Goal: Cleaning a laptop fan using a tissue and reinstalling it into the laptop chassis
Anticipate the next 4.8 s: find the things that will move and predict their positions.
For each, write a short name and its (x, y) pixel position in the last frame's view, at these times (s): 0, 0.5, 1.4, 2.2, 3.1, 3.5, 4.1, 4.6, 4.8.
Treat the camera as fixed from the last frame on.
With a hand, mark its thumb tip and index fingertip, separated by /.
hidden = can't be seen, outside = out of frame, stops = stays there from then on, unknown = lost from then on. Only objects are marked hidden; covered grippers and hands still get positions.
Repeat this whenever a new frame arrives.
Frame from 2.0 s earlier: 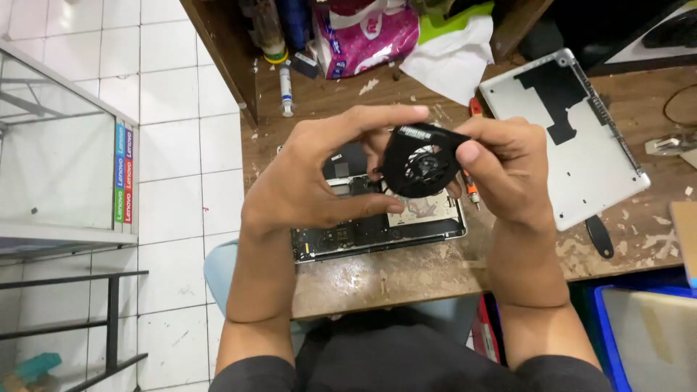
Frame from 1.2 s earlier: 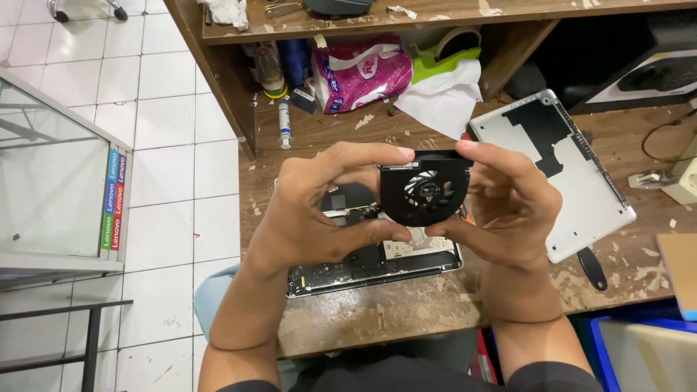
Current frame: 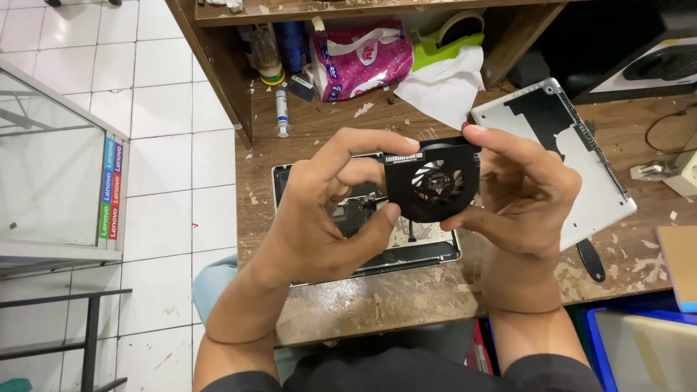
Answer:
black laptop cooling fan: (432, 180) (429, 171) (455, 165) (509, 186) (450, 180) (448, 180) (450, 196) (456, 207) (452, 203)
left hand: (401, 201)/(408, 147) (398, 181)/(405, 137) (393, 253)/(369, 227) (397, 344)/(414, 364) (404, 184)/(415, 170) (408, 171)/(418, 185) (413, 196)/(419, 211) (413, 200)/(424, 210) (412, 200)/(419, 208)
right hand: (443, 228)/(482, 128) (443, 216)/(469, 117) (464, 213)/(498, 109) (500, 235)/(494, 169) (459, 210)/(526, 170) (461, 208)/(471, 169) (479, 195)/(459, 173) (451, 218)/(462, 182) (449, 278)/(466, 180)

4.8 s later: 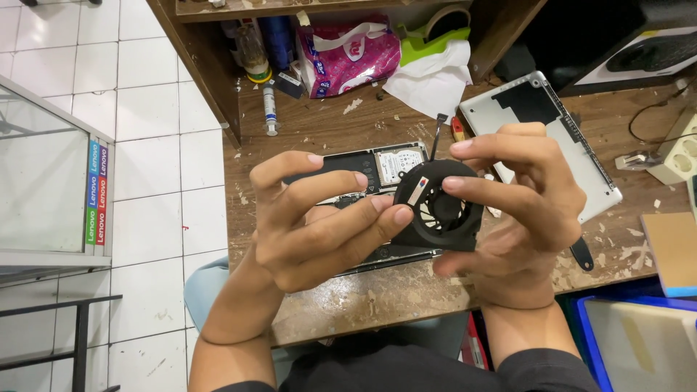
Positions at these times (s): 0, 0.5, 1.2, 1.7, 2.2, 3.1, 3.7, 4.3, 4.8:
black laptop cooling fan: (438, 205) (434, 190) (426, 176) (423, 171) (424, 166) (376, 138) (290, 73) (360, 129) (380, 158)
small crumpled white tissue: (493, 209) (493, 209) (493, 209) (493, 209) (493, 209) (493, 209) (493, 209) (465, 164) (379, 150)
left hand: (398, 203)/(404, 212) (393, 193)/(396, 204) (382, 176)/(388, 187) (383, 172)/(385, 184) (371, 146)/(376, 156) (352, 174)/(394, 88) (233, 71)/(319, 48) (323, 153)/(384, 84) (366, 187)/(387, 112)
right hand: (437, 280)/(452, 181) (426, 238)/(487, 176) (421, 216)/(491, 169) (416, 211)/(449, 141) (418, 207)/(502, 159) (419, 183)/(507, 85) (482, 201)/(487, 184) (475, 160)/(485, 142) (384, 144)/(383, 144)

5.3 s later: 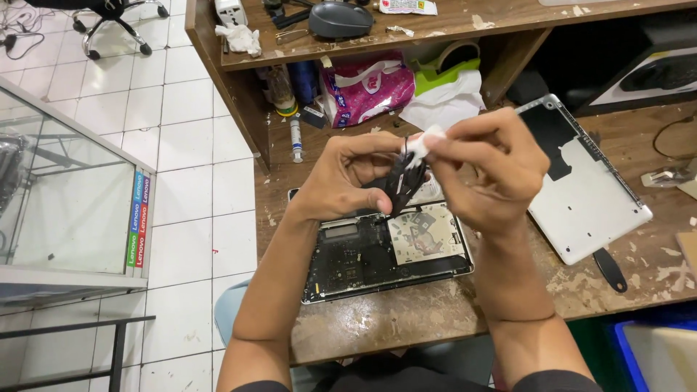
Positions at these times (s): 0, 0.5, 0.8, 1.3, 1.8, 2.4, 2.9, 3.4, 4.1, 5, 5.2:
black laptop cooling fan: (405, 181) (375, 155) (365, 142) (379, 155) (386, 160) (396, 166) (393, 163) (355, 113) (367, 122) (379, 138) (380, 151)
small crumpled white tissue: (423, 146) (451, 139) (440, 156) (430, 164) (408, 157) (415, 164) (421, 151) (401, 133) (384, 152) (430, 128) (413, 142)
left hand: (387, 208)/(413, 140) (353, 200)/(370, 118) (377, 191)/(341, 133) (397, 196)/(359, 168) (402, 189)/(378, 167) (412, 191)/(395, 167) (409, 195)/(390, 155) (326, 108)/(371, 79) (347, 119)/(383, 97) (358, 120)/(403, 112) (364, 125)/(403, 122)
right hand: (425, 145)/(435, 143) (468, 134)/(457, 141) (447, 146)/(433, 159) (411, 166)/(422, 147) (407, 160)/(421, 161) (414, 163)/(424, 168) (421, 152)/(428, 160) (410, 127)/(417, 130) (377, 141)/(380, 140) (418, 117)/(429, 113) (407, 138)/(417, 137)

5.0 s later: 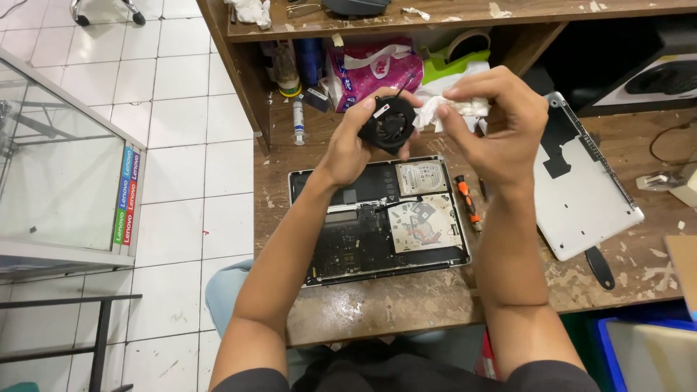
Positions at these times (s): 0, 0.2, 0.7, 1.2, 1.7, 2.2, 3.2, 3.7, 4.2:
black laptop cooling fan: (389, 122) (389, 135) (397, 136) (391, 120) (404, 128) (393, 123) (382, 110) hidden hidden
small crumpled white tissue: (446, 112) (430, 125) (423, 132) (470, 139) (477, 125) (416, 140) (414, 134) (410, 145) (439, 125)
left hand: (369, 102)/(415, 97) (375, 107)/(414, 106) (381, 115)/(414, 109) (409, 166)/(383, 76) (425, 184)/(387, 83) (422, 153)/(390, 90) (410, 139)/(355, 87) unknown
right hand: (433, 102)/(444, 98) (420, 123)/(430, 122) (419, 121)/(423, 126) (471, 135)/(496, 125) (464, 121)/(495, 117) (412, 143)/(419, 141) (418, 136)/(415, 124) (418, 153)/(431, 135) (462, 124)/(497, 103)

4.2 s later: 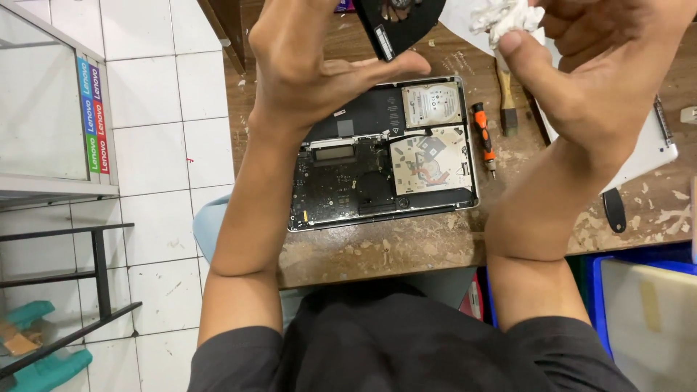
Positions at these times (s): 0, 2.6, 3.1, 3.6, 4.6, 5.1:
black laptop cooling fan: hidden (274, 36) (286, 64) (272, 44) outside outside
small crumpled white tissue: (505, 20) hidden hidden outside stops
large white tissue sheet: (463, 19) (463, 19) (463, 19) (463, 19) outside outside

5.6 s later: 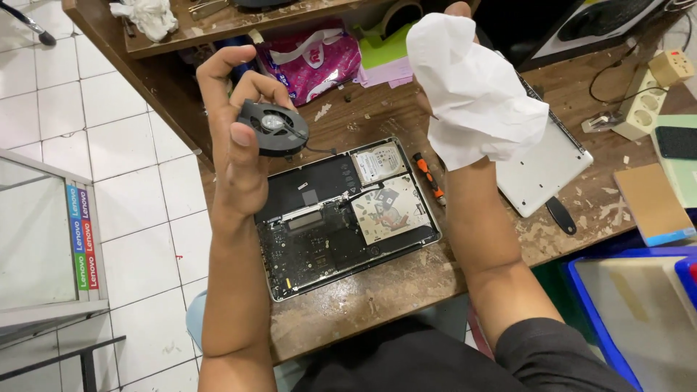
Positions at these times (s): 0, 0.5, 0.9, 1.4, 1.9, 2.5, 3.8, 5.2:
black laptop cooling fan: (273, 127) (288, 130) (303, 127) (302, 126) (338, 124) (314, 144) (279, 124) (307, 121)
large white tissue sheet: (474, 93) (384, 102) (324, 163) (302, 182) (324, 179) (365, 143) (317, 186) (329, 198)
left hand: (245, 132)/(251, 58) (243, 118)/(266, 60) (245, 126)/(334, 79) (237, 124)/(329, 47) (303, 130)/(378, 80) (258, 148)/(338, 60) (209, 120)/(298, 57) (261, 139)/(321, 58)
right hand: (438, 4)/outside (429, 60)/(420, 51) (339, 133)/(345, 134) (311, 155)/(302, 153) (331, 136)/(323, 146) (364, 94)/(364, 90) (319, 148)/(313, 142) (320, 158)/(320, 172)

